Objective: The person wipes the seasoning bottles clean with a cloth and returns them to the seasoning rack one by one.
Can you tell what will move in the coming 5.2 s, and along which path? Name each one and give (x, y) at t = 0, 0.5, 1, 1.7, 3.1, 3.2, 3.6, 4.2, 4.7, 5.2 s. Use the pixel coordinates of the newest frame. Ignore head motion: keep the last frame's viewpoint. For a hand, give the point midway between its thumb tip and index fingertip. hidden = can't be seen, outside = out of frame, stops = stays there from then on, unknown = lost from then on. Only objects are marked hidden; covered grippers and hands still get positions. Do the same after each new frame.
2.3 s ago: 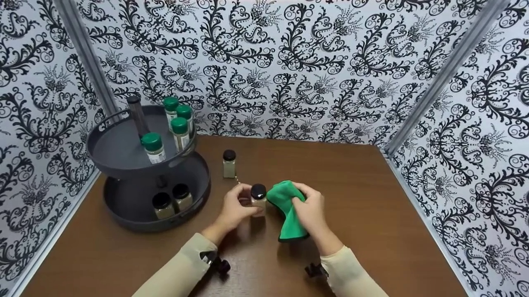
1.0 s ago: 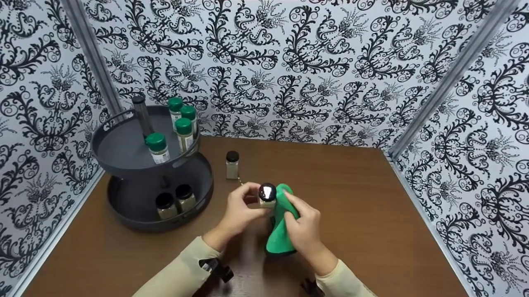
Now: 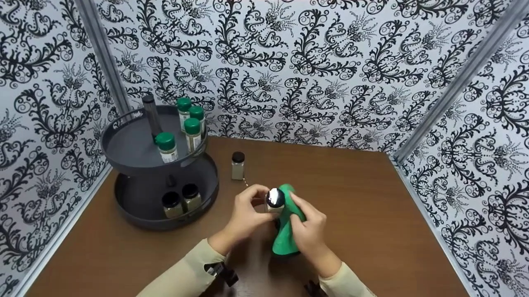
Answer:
black-capped glass seasoning bottle: (275, 204) (272, 201) (275, 202) (276, 202) (269, 197) (271, 199) (270, 196) (269, 196) (262, 200) (258, 202)
green cleaning cloth: (287, 220) (286, 223) (289, 223) (291, 217) (282, 228) (286, 225) (279, 229) (277, 228) (295, 208) (296, 205)
left hand: (277, 205) (275, 204) (277, 205) (278, 205) (273, 202) (274, 203) (274, 200) (272, 200) (262, 203) (257, 205)
right hand: (292, 205) (291, 205) (291, 203) (294, 203) (286, 207) (289, 205) (284, 208) (282, 209) (304, 192) (312, 188)

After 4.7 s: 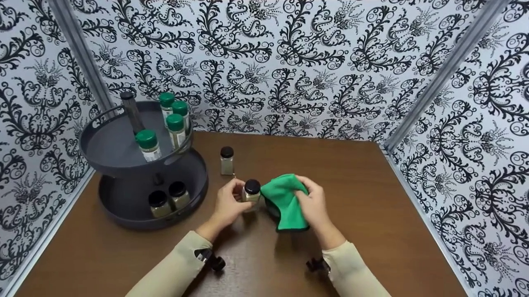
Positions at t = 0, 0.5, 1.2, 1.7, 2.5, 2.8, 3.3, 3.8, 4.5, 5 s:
black-capped glass seasoning bottle: (252, 195) (249, 197) (248, 200) (248, 201) (248, 200) (249, 200) (251, 196) (261, 195) stops
left hand: (252, 198) (248, 200) (252, 202) (248, 202) (250, 204) (250, 205) (253, 201) (262, 200) stops
right hand: (294, 185) (302, 181) (303, 178) (305, 180) (289, 192) (291, 191) (295, 187) (280, 193) (278, 199) (281, 197)

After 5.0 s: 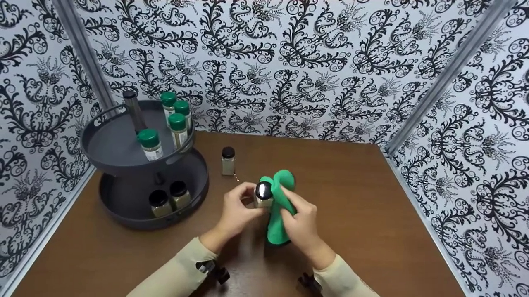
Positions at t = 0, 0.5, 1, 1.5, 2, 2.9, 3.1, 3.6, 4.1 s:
green cleaning cloth: (279, 206) (277, 209) (275, 215) (276, 217) (275, 219) (275, 216) (277, 214) (277, 214) (272, 220)
right hand: (281, 199) (281, 199) (279, 201) (279, 203) (277, 204) (278, 207) (280, 202) (280, 203) (274, 208)

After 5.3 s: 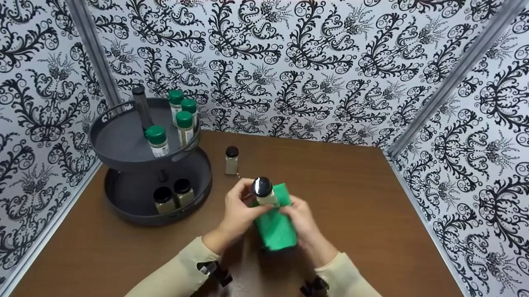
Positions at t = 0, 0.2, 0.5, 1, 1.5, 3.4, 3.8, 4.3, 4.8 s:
black-capped glass seasoning bottle: (265, 194) (267, 195) (266, 194) (264, 193) (261, 191) (263, 192) (264, 191) (264, 192) (222, 164)
green cleaning cloth: (277, 220) (265, 237) (282, 216) (284, 213) (282, 212) (269, 230) (268, 234) (270, 237) (265, 235)
left hand: (269, 198) (269, 198) (268, 198) (268, 199) (265, 195) (266, 197) (267, 196) (266, 196) (221, 167)
right hand: (276, 209) (269, 217) (281, 206) (282, 202) (283, 199) (273, 212) (271, 216) (268, 220) (268, 227)

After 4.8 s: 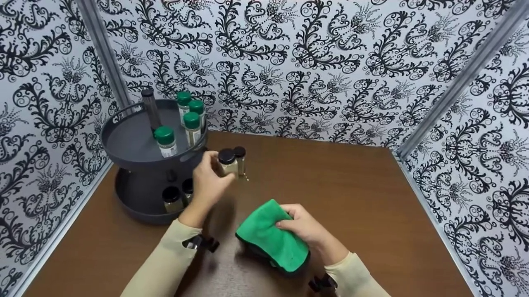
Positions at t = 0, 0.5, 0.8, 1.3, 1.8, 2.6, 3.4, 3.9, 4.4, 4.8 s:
black-capped glass seasoning bottle: (229, 164) (231, 171) (228, 170) (220, 166) (222, 166) (218, 172) (209, 172) (209, 175) (209, 176) (207, 179)
left hand: (228, 168) (230, 173) (227, 171) (217, 169) (221, 167) (217, 172) (206, 167) (206, 167) (212, 171) (237, 167)

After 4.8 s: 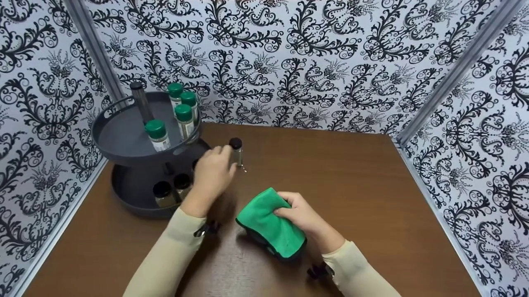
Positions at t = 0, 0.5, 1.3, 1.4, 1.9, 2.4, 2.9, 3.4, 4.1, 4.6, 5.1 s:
green cleaning cloth: (271, 224) (275, 220) (277, 217) (278, 216) (292, 192) (297, 189) (297, 190) (298, 190) (290, 194) (281, 185) (284, 186)
black-capped glass seasoning bottle: (236, 152) (238, 147) (240, 153) (242, 155) (249, 171) (258, 179) (264, 182) (272, 188) (274, 190) (270, 193) (276, 194)
left hand: (233, 159) (241, 147) (242, 149) (244, 152) (253, 170) (262, 180) (267, 184) (276, 190) (277, 192) (279, 194) (282, 197)
right hand: (272, 213) (276, 210) (279, 207) (280, 205) (302, 182) (307, 177) (306, 179) (305, 178) (293, 187) (287, 187) (292, 184)

